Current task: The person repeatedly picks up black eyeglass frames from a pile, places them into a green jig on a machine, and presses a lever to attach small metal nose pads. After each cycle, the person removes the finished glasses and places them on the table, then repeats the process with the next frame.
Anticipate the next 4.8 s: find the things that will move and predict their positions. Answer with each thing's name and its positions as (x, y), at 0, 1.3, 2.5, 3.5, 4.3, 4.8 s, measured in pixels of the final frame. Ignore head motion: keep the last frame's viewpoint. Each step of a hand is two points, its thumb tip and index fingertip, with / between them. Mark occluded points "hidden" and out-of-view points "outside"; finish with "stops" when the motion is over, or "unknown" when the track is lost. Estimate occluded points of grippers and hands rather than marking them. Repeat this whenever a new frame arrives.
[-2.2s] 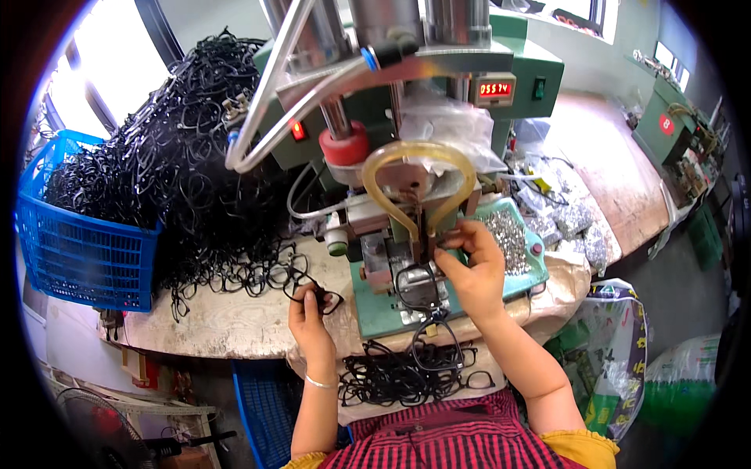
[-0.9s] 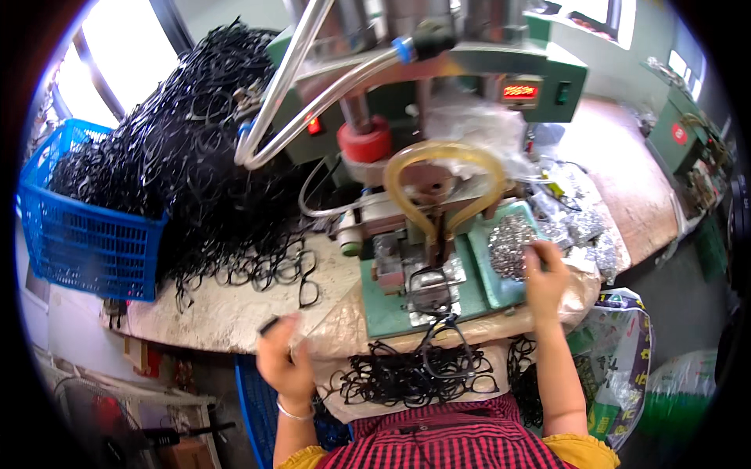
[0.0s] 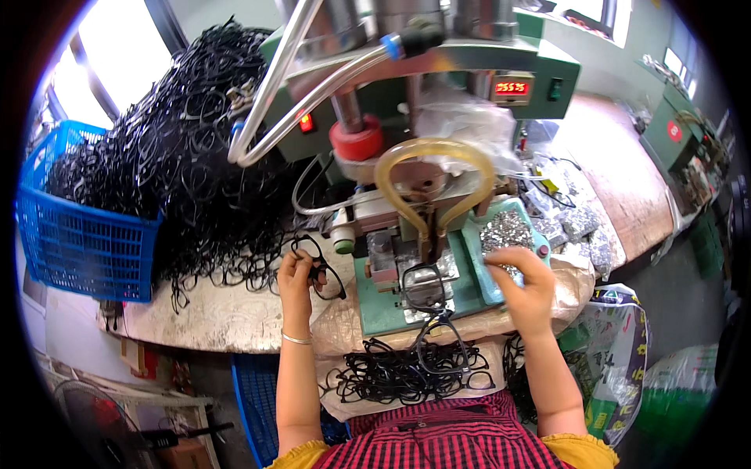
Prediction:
black eyeglass frame: (317, 267) (446, 311) (434, 314) hidden hidden hidden
black eyeglass frame: hidden hidden (328, 284) (434, 315) stops
black eyeglass frame: hidden hidden (309, 272) (309, 272) (309, 272) (316, 286)
left hand: (310, 255)/(309, 259) (422, 342)/(430, 329) (315, 267)/(328, 272) (438, 301)/(450, 310) (294, 278)/(291, 257) (302, 268)/(313, 274)
right hand: (493, 271)/(493, 261) (518, 239)/(516, 231) (452, 248)/(457, 228) (511, 245)/(513, 237) (509, 226)/(508, 218) (505, 272)/(504, 262)

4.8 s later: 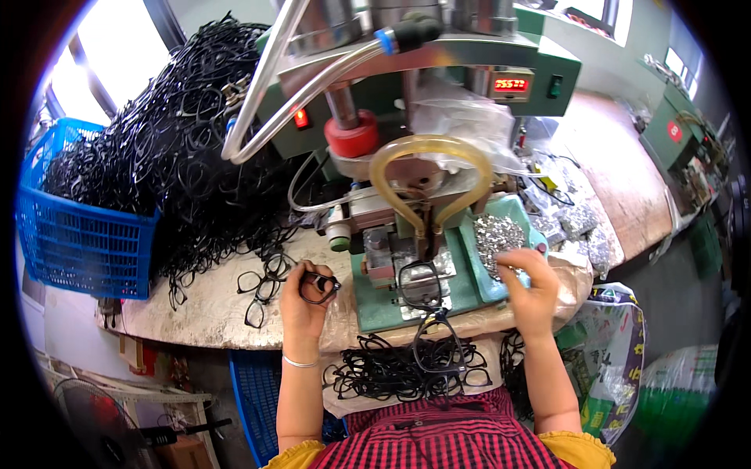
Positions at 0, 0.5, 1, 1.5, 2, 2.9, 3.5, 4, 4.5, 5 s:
black eyeglass frame: (312, 283) (324, 296) (433, 311) (432, 316) (432, 316) (432, 316) hidden hidden hidden hidden
black eyeglass frame: (259, 303) (259, 303) (259, 303) (259, 303) (268, 294) (353, 305) (426, 304) (432, 315) stops
black eyeglass frame: hidden hidden hidden hidden hidden (259, 285) (259, 285) (259, 285) (291, 274) (305, 286)
left hand: (299, 264)/(310, 270) (313, 277)/(334, 288) (439, 293)/(446, 312) (294, 316)/(287, 311) (259, 300)/(262, 302) (388, 345)/(351, 348) (463, 360)/(453, 350) (220, 291)/(215, 282) (290, 283)/(283, 283) (296, 274)/(297, 289)
right hand: (502, 270)/(502, 259) (431, 252)/(445, 213) (506, 250)/(509, 242) (539, 243)/(538, 239) (510, 240)/(511, 233) (431, 253)/(447, 217) (495, 242)/(496, 234) (524, 254)/(529, 244) (530, 248)/(532, 248) (480, 234)/(479, 224)

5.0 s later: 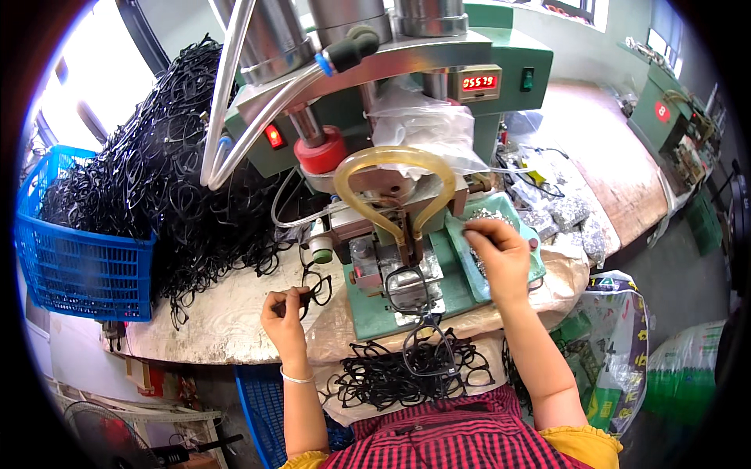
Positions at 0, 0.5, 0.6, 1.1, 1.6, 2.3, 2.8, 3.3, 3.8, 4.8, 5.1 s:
black eyeglass frame: (300, 299) (308, 303) (332, 305) (417, 307) (422, 320) (422, 320) hidden hidden hidden hidden hidden
black eyeglass frame: hidden hidden hidden hidden hidden (273, 260) (288, 276) (425, 315) (421, 320) stops
left hand: (291, 288)/(294, 302) (339, 258)/(331, 292) (414, 329)/(403, 344) (455, 340)/(450, 341) (289, 261)/(281, 247) (275, 264)/(274, 268) (283, 276)/(285, 267) (424, 332)/(437, 321) (344, 352)/(335, 344) (304, 264)/(303, 264) (294, 284)/(297, 275)
right hand: (468, 236)/(466, 226) (421, 273)/(434, 224) (439, 271)/(440, 234) (476, 242)/(477, 235) (489, 222)/(490, 214) (443, 248)/(446, 232) (415, 260)/(428, 224) (495, 250)/(499, 242) (504, 233)/(506, 227) (462, 253)/(459, 243) (430, 255)/(443, 223)

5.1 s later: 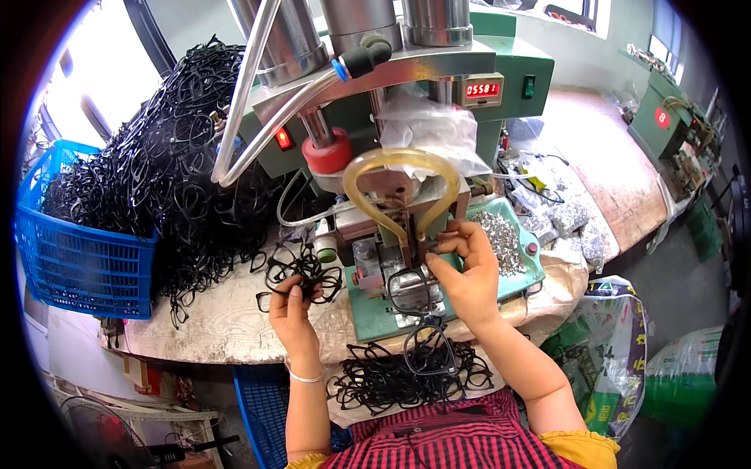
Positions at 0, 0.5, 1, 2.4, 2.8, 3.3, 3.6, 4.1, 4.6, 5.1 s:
black eyeglass frame: (296, 281) (419, 315) (424, 322) (422, 322) hidden hidden hidden hidden hidden hidden
black eyeglass frame: hidden hidden hidden (309, 295) (416, 331) (420, 320) (421, 324) (421, 324) (421, 324) hidden
black eyeglass frame: hidden hidden hidden hidden hidden hidden hidden (279, 257) (297, 275) (305, 332)
left hand: (295, 288)/(297, 279) (413, 336)/(426, 326) (410, 355)/(416, 336) (285, 277)/(301, 274) (420, 301)/(428, 328) (421, 292)/(440, 315) (317, 316)/(312, 317) (280, 255)/(274, 257) (302, 274)/(304, 273) (310, 336)/(317, 323)
right hand: (429, 260)/(442, 228) (473, 250)/(473, 234) (511, 242)/(509, 236) (426, 258)/(439, 228) (443, 264)/(443, 235) (474, 244)/(474, 235) (506, 242)/(507, 235) (513, 262)/(514, 256) (427, 257)/(434, 238) (418, 267)/(430, 232)

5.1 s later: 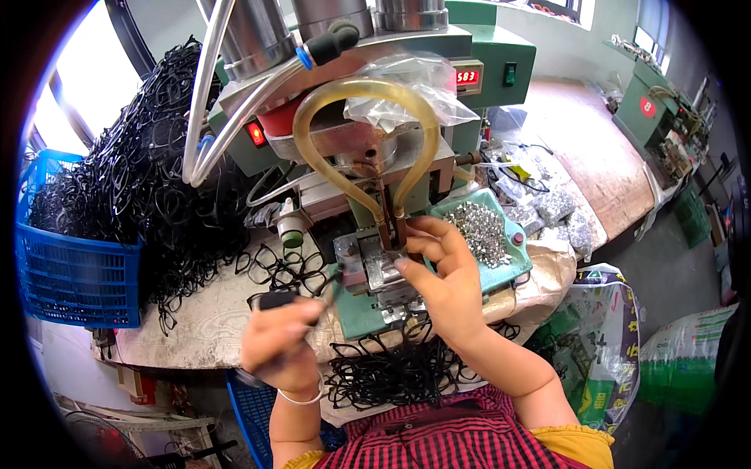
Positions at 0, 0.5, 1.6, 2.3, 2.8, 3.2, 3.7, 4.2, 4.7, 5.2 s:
black eyeglass frame: (287, 332) (408, 318) (408, 318) (408, 318) hidden hidden hidden hidden hidden hidden
black eyeglass frame: hidden hidden (289, 255) (264, 308) (409, 313) (408, 316) (408, 316) (408, 316) (408, 316) hidden
black eyeglass frame: (266, 300) (266, 300) (266, 300) (266, 300) (266, 300) (266, 300) (266, 300) (275, 305) (279, 301) (405, 314)
left hand: (291, 336)/(298, 322) (408, 326)/(415, 317) (293, 256)/(296, 250) (271, 307)/(276, 287) (410, 330)/(419, 317) (394, 332)/(415, 328) (211, 297)/(207, 288) (266, 310)/(264, 304) (263, 282)/(286, 286) (408, 294)/(423, 314)
right hand: (401, 261)/(412, 224) (473, 236)/(476, 233) (508, 246)/(505, 241) (403, 254)/(413, 219) (476, 247)/(478, 233) (482, 238)/(483, 233) (483, 234)/(481, 226) (496, 261)/(493, 254) (408, 252)/(424, 209) (466, 244)/(467, 226)

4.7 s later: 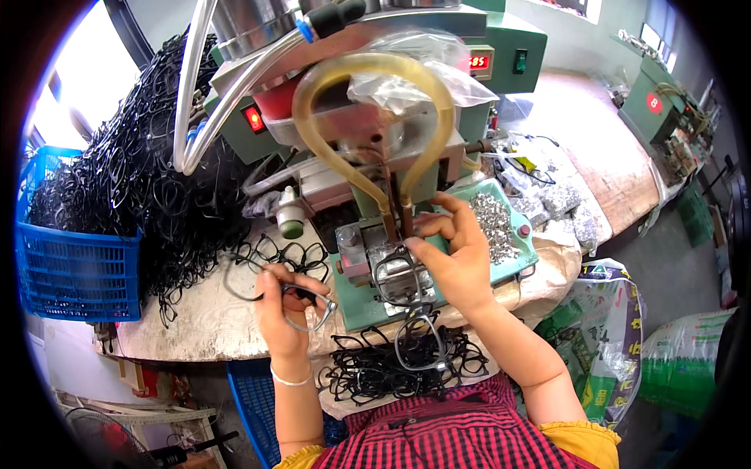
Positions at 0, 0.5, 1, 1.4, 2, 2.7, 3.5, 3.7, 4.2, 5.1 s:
black eyeglass frame: (279, 293) (409, 307) (406, 309) (421, 310) (421, 310) hidden hidden hidden hidden hidden
black eyeglass frame: hidden (248, 257) (248, 257) (248, 257) (257, 269) (242, 254) (409, 309) stops
black eyeglass frame: hidden hidden hidden hidden hidden hidden (266, 278) (266, 278) (268, 274) (266, 307)
left hand: (262, 273)/(286, 277) (412, 287)/(428, 307) (401, 299)/(424, 319) (250, 283)/(246, 282) (262, 264)/(260, 251) (267, 260)/(264, 236) (407, 323)/(419, 311) (259, 352)/(254, 338) (292, 281)/(289, 277) (215, 304)/(236, 320)
right hand: (413, 243)/(429, 199) (471, 235)/(473, 216) (454, 208)/(454, 203) (510, 220)/(508, 215) (489, 260)/(488, 250) (404, 251)/(419, 211) (468, 225)/(471, 217) (491, 233)/(496, 224) (474, 227)/(479, 221) (415, 243)/(418, 234)

